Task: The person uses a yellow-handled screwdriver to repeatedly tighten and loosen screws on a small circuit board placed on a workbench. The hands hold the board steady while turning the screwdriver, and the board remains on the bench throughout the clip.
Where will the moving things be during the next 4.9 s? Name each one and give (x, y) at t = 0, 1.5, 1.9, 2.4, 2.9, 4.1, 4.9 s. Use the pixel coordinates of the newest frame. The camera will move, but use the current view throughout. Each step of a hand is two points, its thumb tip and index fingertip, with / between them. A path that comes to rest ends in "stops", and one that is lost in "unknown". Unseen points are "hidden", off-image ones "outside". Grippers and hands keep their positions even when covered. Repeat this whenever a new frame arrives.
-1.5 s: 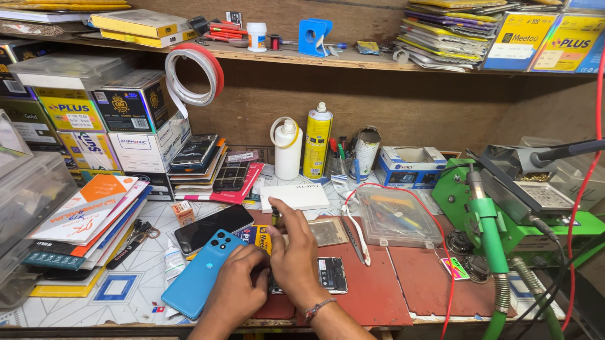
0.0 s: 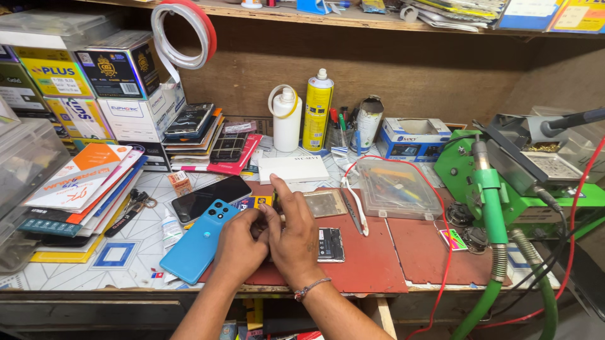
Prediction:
yellow and black screwdriver: (277, 205) (271, 191) (270, 192) (270, 191) (301, 196) (295, 201) (281, 211)
right hand: (268, 210)/(275, 178) (267, 200)/(272, 167) (263, 202)/(269, 167) (266, 201)/(267, 164) (294, 198)/(312, 169) (287, 207)/(304, 175) (276, 214)/(285, 182)

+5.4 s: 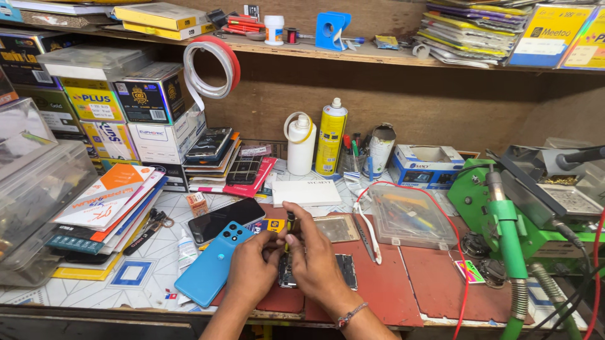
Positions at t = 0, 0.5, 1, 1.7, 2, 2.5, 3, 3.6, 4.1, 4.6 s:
yellow and black screwdriver: (289, 229) (290, 229) (291, 226) (289, 224) (293, 224) (292, 224) (322, 220) (314, 221) (308, 230) (305, 229)
right hand: (289, 237)/(285, 204) (285, 237)/(286, 205) (289, 234)/(284, 199) (284, 232)/(280, 198) (286, 230)/(286, 196) (282, 236)/(284, 201) (318, 218)/(330, 187) (308, 223)/(324, 192) (300, 233)/(316, 201) (299, 234)/(313, 203)

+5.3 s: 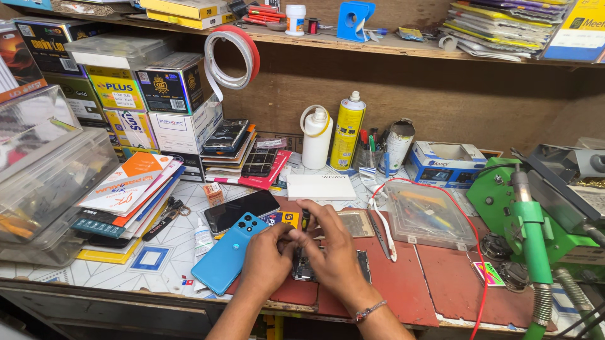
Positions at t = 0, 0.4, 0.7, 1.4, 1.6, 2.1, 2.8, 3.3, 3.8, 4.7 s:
yellow and black screwdriver: (304, 225) (304, 223) (306, 222) (303, 225) (302, 221) (313, 222) (311, 228) (310, 240) (297, 240) (299, 241)
right hand: (294, 232)/(299, 199) (298, 231)/(297, 201) (299, 229)/(299, 198) (301, 232)/(296, 197) (295, 229)/(300, 193) (297, 231)/(307, 199) (300, 234)/(312, 198) (297, 247)/(307, 209) (289, 253)/(284, 220) (286, 254)/(287, 219)

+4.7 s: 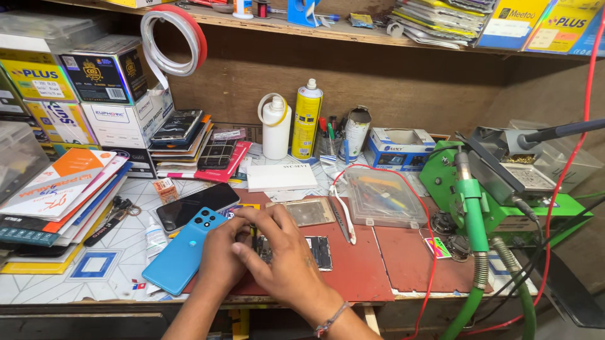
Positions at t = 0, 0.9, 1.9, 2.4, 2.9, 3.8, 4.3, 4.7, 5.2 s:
yellow and black screwdriver: (253, 233) (254, 227) (258, 224) (259, 225) (258, 225) (270, 216) (265, 216) stops
right hand: (241, 247)/(239, 211) (251, 240)/(240, 201) (254, 237)/(245, 194) (256, 235)/(248, 193) (258, 241)/(247, 197) (267, 223)/(263, 187) (263, 229)/(249, 194) (257, 216)/(249, 186) (256, 222)/(253, 194)

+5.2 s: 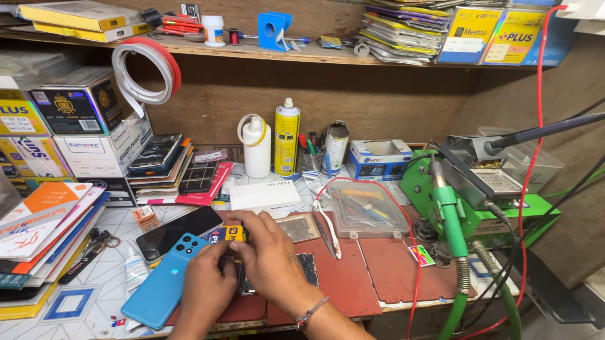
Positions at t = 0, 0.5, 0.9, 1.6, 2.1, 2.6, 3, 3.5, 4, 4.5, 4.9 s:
yellow and black screwdriver: (245, 237) (249, 238) (249, 236) (247, 236) (246, 236) (250, 233) (249, 233) (257, 225) (254, 226) (234, 230) (238, 225)
right hand: (237, 246)/(233, 218) (241, 250)/(239, 212) (246, 240)/(243, 206) (249, 248)/(240, 206) (237, 250)/(236, 211) (240, 248)/(242, 212) (243, 243)/(239, 204) (248, 230)/(253, 198) (245, 232)/(247, 198) (231, 231)/(221, 201) (232, 233)/(226, 203)

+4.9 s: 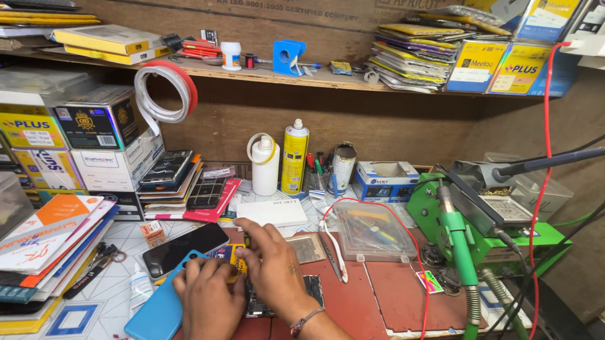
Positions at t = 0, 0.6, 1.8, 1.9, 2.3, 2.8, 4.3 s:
yellow and black screwdriver: (248, 245) (248, 239) (251, 242) (253, 242) (248, 244) (252, 241) (272, 266)
right hand: (242, 252)/(237, 222) (249, 254)/(237, 216) (241, 256)/(243, 222) (242, 254)/(246, 217) (244, 247)/(241, 213) (242, 245)/(243, 215) (265, 274)/(282, 236)

